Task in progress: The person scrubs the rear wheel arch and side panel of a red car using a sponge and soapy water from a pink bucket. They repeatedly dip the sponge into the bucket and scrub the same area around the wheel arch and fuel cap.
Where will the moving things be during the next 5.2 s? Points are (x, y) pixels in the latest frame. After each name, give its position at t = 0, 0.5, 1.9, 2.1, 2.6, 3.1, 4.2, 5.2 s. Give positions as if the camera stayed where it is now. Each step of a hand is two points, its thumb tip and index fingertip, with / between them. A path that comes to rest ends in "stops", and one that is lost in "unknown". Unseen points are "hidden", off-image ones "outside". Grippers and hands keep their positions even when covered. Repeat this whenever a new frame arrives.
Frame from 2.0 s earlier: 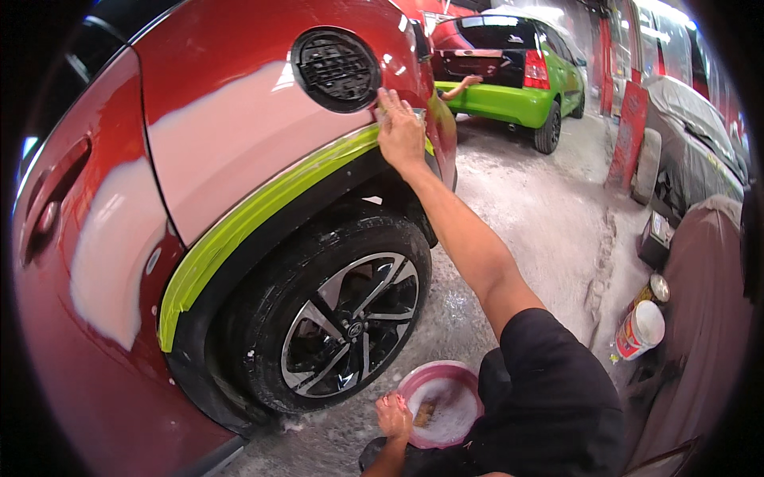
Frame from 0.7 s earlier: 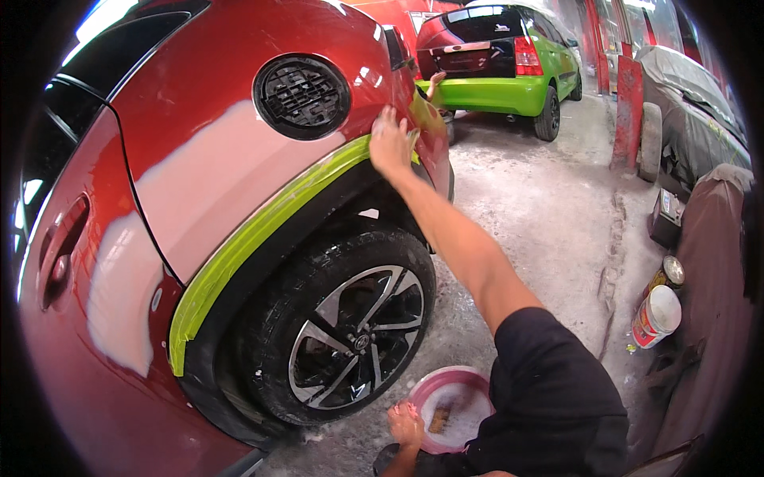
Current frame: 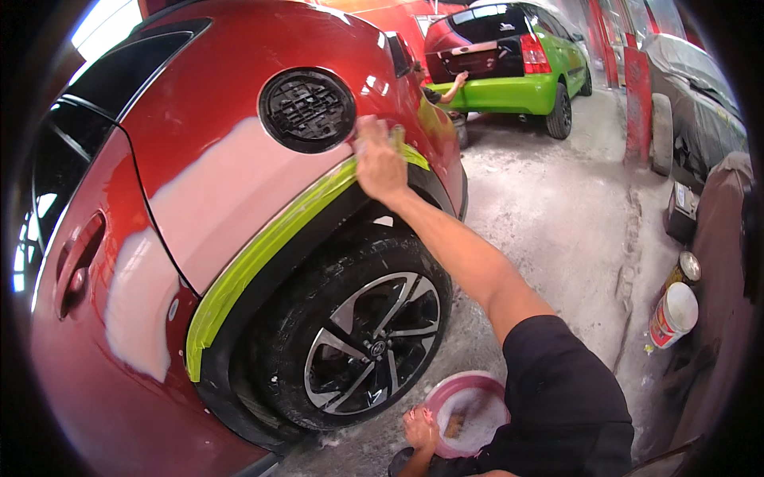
blue-gray and yellow sanding sponge: (380, 141) (388, 156) (374, 149) (372, 156) (390, 143) (413, 134) (466, 398) (447, 385)
left hand: (430, 421)/(423, 410) (433, 416)/(427, 408) (430, 419)/(423, 412) (433, 417)/(426, 406) (433, 415)/(427, 406) (433, 412)/(428, 406) (450, 414)/(438, 406) (480, 415)/(474, 408)
right hand: (365, 146)/(373, 121) (368, 165)/(371, 139) (354, 162)/(354, 133) (356, 154)/(363, 127) (379, 137)/(391, 117) (392, 131)/(402, 115) (437, 358)/(433, 350) (462, 392)/(454, 384)

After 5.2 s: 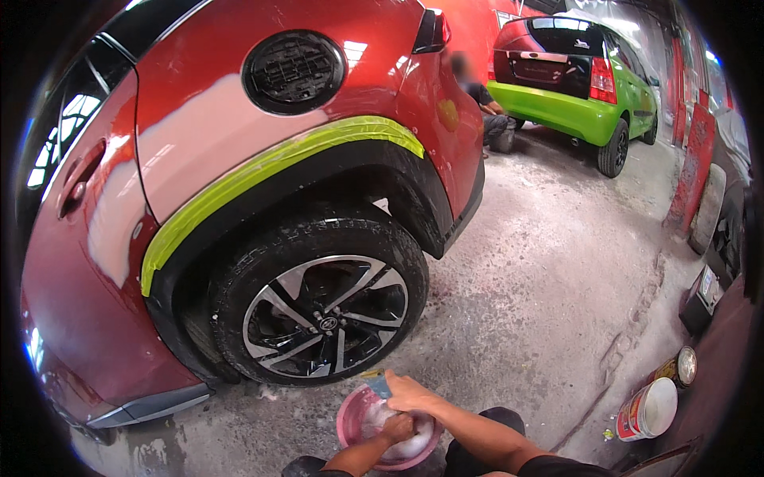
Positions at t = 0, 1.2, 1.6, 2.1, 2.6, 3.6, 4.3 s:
blue-gray and yellow sanding sponge: (378, 385) (354, 395) (361, 386) (362, 385) (383, 390) (408, 418) hidden
soapy pink cloth: hidden hidden hidden (407, 427) (396, 441) hidden hidden
left hand: (414, 426)/(412, 417) (402, 438)/(400, 435) (405, 437)/(403, 435) (406, 424)/(403, 424) (399, 426)/(397, 427) (398, 423)/(398, 426) (404, 422)/(404, 425)
right hand: (389, 399)/(386, 387) (363, 408)/(362, 403) (370, 402)/(364, 394) (374, 392)/(370, 379) (386, 386)/(378, 377) (407, 420)/(404, 415) (429, 426)/(430, 422)

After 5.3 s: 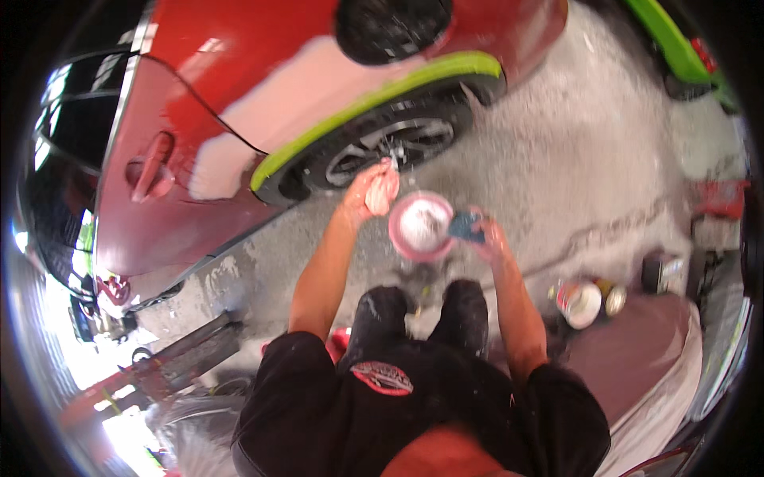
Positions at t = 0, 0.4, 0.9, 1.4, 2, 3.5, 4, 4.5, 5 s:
blue-gray and yellow sanding sponge: (467, 227) (459, 249) (448, 248) (453, 243) (456, 235) outside outside (604, 11) outside
soapy pink cloth: (382, 192) (406, 236) hidden hidden (424, 258) hidden hidden outside outside
left hand: (384, 171)/(386, 173) (412, 221)/(412, 228) (436, 248)/(432, 242) (425, 243)/(423, 245) (432, 248)/(429, 249) unknown
right hand: (473, 227)/(467, 214) (465, 245)/(459, 231) (448, 252)/(445, 245) (452, 245)/(448, 239) (458, 234)/(454, 231) outside unknown

